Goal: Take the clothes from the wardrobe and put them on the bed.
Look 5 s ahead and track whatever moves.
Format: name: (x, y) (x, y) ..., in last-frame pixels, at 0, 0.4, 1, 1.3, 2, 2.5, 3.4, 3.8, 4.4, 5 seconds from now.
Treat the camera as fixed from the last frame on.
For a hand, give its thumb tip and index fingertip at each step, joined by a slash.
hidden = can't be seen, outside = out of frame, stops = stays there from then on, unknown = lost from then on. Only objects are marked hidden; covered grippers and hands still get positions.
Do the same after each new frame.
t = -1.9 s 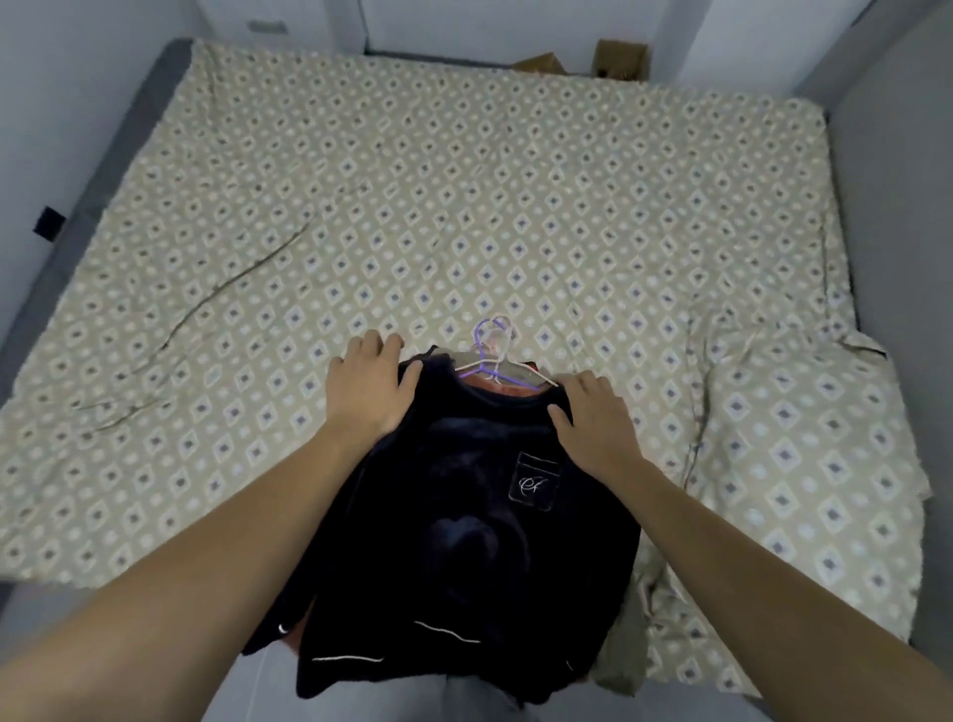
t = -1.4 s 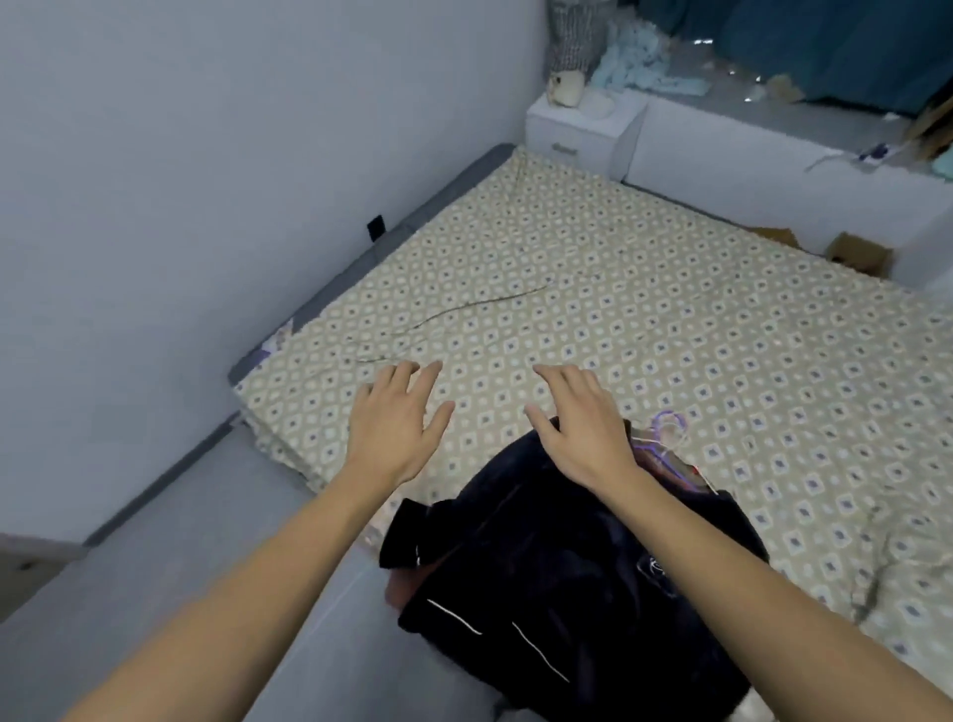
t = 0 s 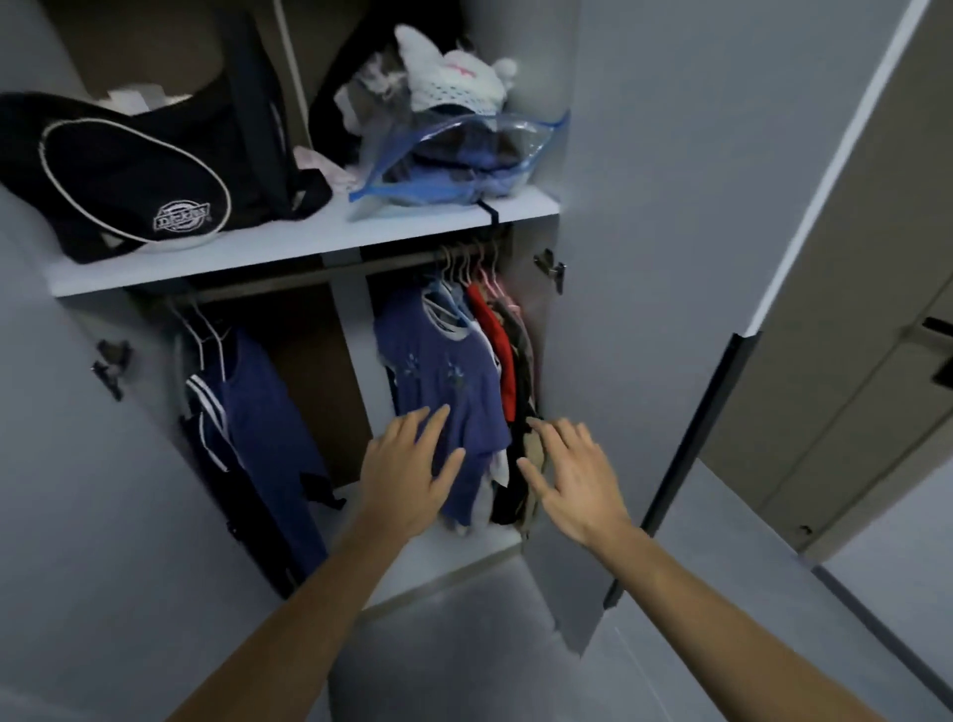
purple floral top on blue hanger: (444, 387) (444, 387) (444, 387) (444, 387) (451, 387) (448, 389) (437, 423) (480, 495) outside outside
left hand: (457, 446)/(441, 412) (419, 404)/(404, 377) (429, 343)/(413, 328) (441, 321)/(426, 302) (421, 313)/(406, 302) (388, 306)/(388, 305) (393, 339)/(379, 360) (465, 391)/(441, 403) (785, 668)/(732, 650) outside
right hand: (524, 456)/(532, 425) (474, 399)/(486, 376) (478, 342)/(485, 326) (464, 343)/(470, 325) (508, 326)/(501, 294) (508, 310)/(505, 306) (513, 348)/(523, 353) (589, 446)/(600, 466) outside unknown

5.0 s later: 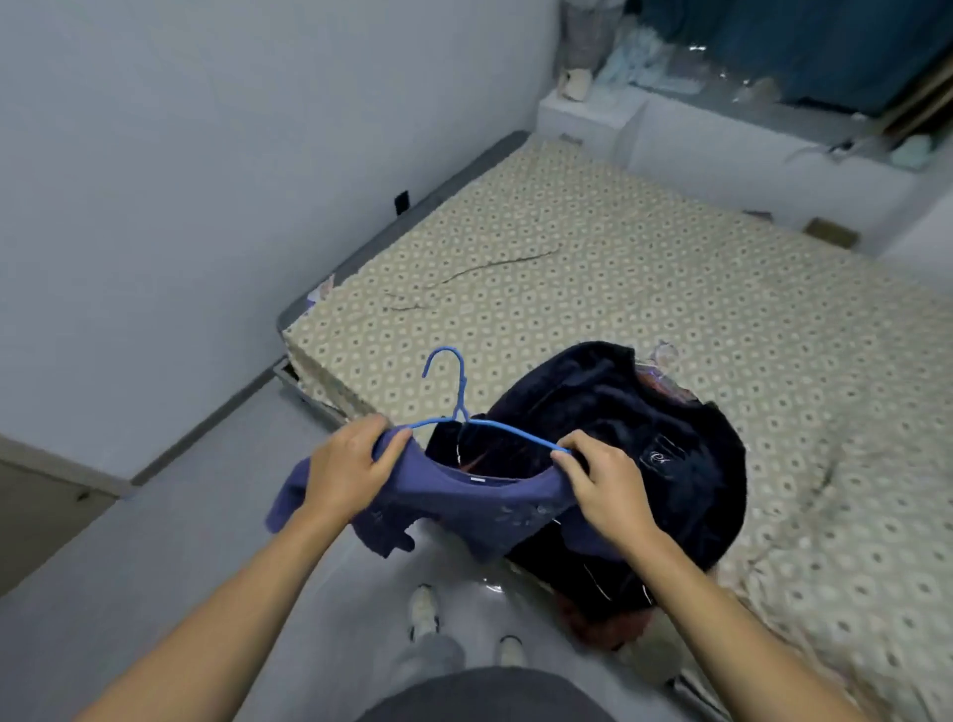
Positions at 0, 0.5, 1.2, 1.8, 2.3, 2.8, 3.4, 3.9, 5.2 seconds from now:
purple floral top on blue hanger: (462, 509) (573, 471) (622, 428) (593, 440) stops
left hand: (403, 430)/(381, 450) (578, 361)/(554, 369) (652, 324)/(643, 326) (615, 303)/(606, 295) (373, 348)/(339, 326) outside unknown
right hand: (555, 452)/(559, 458) (727, 455)/(725, 460) (758, 395)/(761, 402) (662, 325)/(666, 313) (416, 324)/(410, 296) outside unknown

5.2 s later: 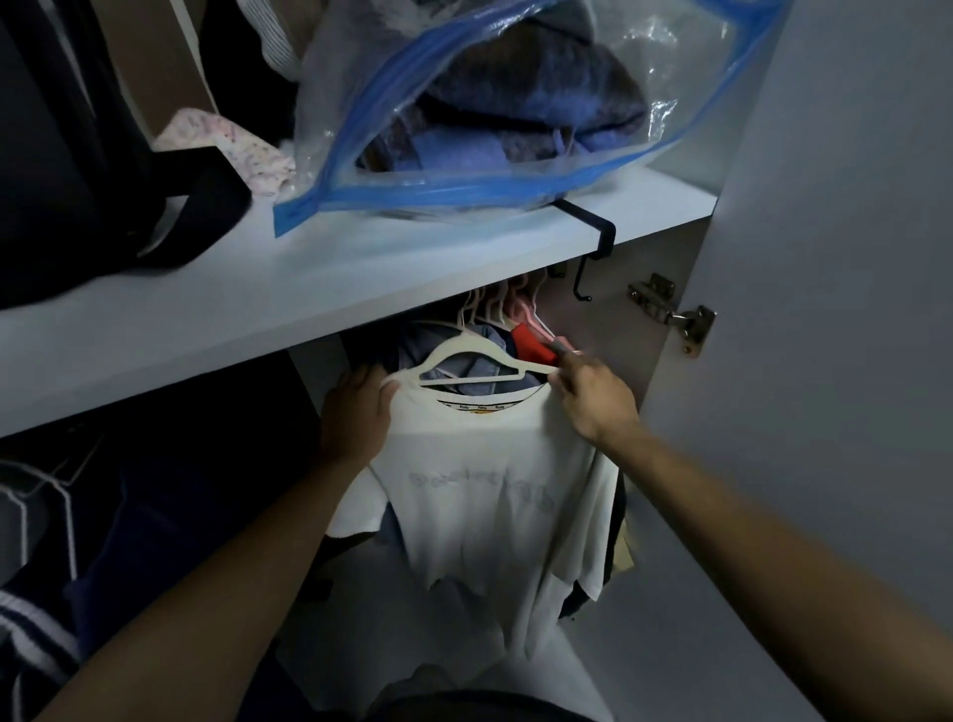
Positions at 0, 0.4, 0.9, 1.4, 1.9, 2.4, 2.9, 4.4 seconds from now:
white T-shirt on white hanger: (479, 499) (466, 507) (507, 609) outside outside hidden hidden hidden
left hand: (389, 379)/(378, 394) (359, 376)/(349, 391) (434, 542)/(396, 585) outside outside unknown
right hand: (556, 374)/(554, 348) (553, 359)/(566, 361) (647, 507)/(660, 506) outside unknown

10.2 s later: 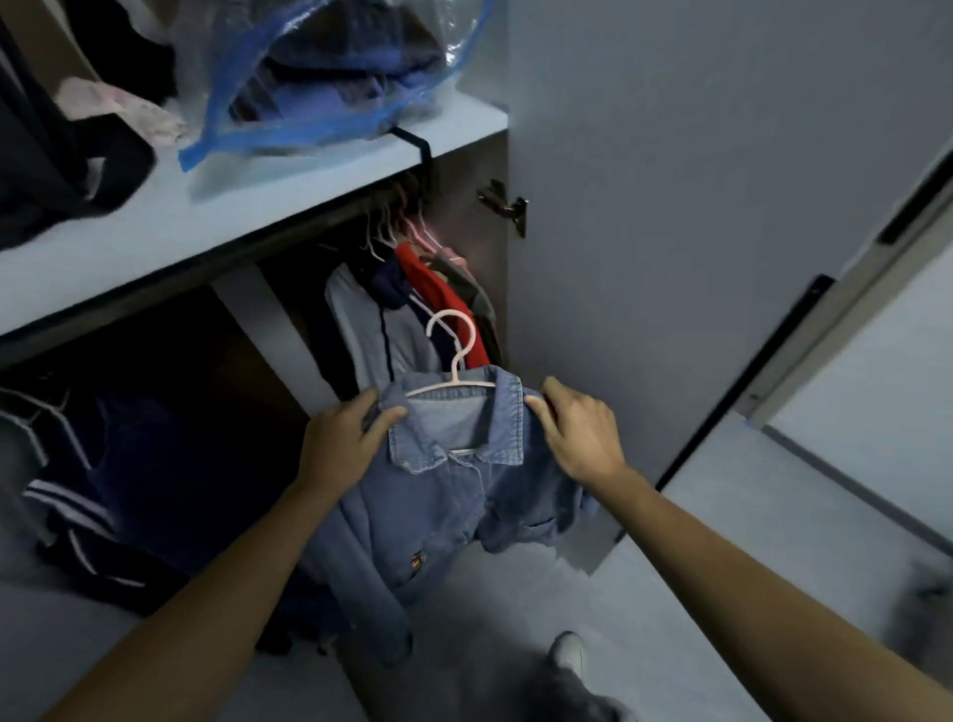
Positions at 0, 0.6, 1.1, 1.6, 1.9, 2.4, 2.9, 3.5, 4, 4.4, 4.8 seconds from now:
denim jacket on pink hanger: (447, 491) outside outside outside hidden hidden hidden hidden hidden hidden hidden
left hand: (400, 406)/(367, 425) (861, 621)/(798, 592) outside unknown
right hand: (529, 394)/(550, 411) outside outside unknown

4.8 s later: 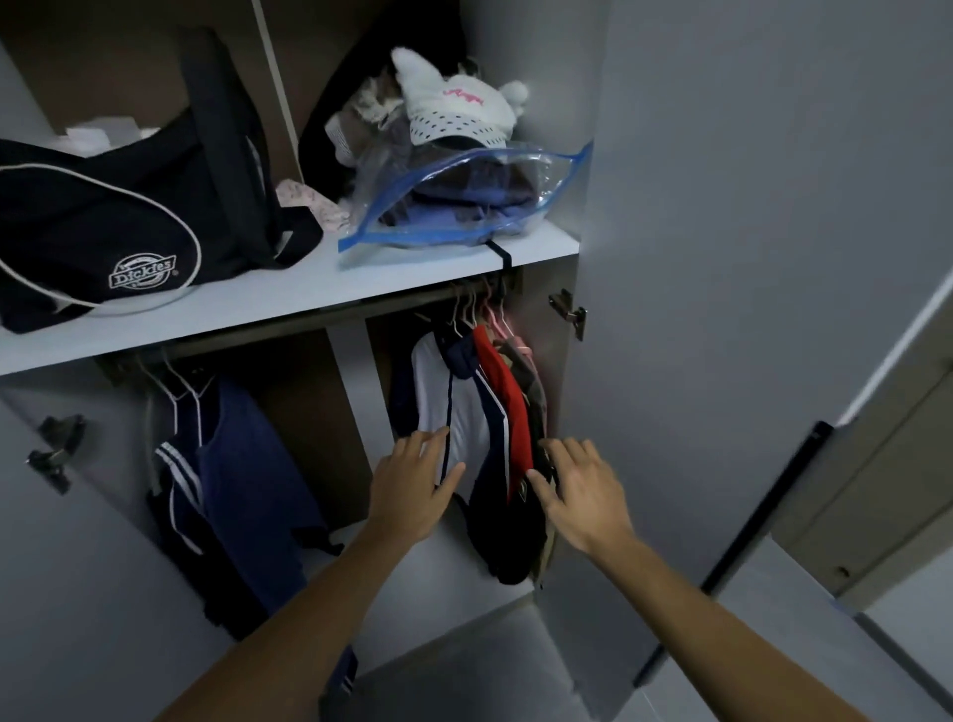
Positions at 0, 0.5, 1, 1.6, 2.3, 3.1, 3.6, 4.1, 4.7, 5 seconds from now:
white and navy zip jacket on hanger: (459, 417) (459, 417) (459, 417) (465, 426) (455, 424) (458, 458) (520, 575) outside hidden hidden
left hand: (459, 461)/(443, 432) (457, 392)/(441, 371) (470, 361)/(454, 329) (440, 342)/(431, 335) (398, 349)/(390, 363) (406, 381)/(377, 408) (512, 470)/(469, 475) outside unknown
right hand: (534, 466)/(544, 446) (501, 404)/(512, 386) (503, 402)/(504, 389) (515, 380)/(528, 372) (509, 352)/(510, 334) (527, 392)/(544, 409) (609, 541)/(629, 560) outside unknown

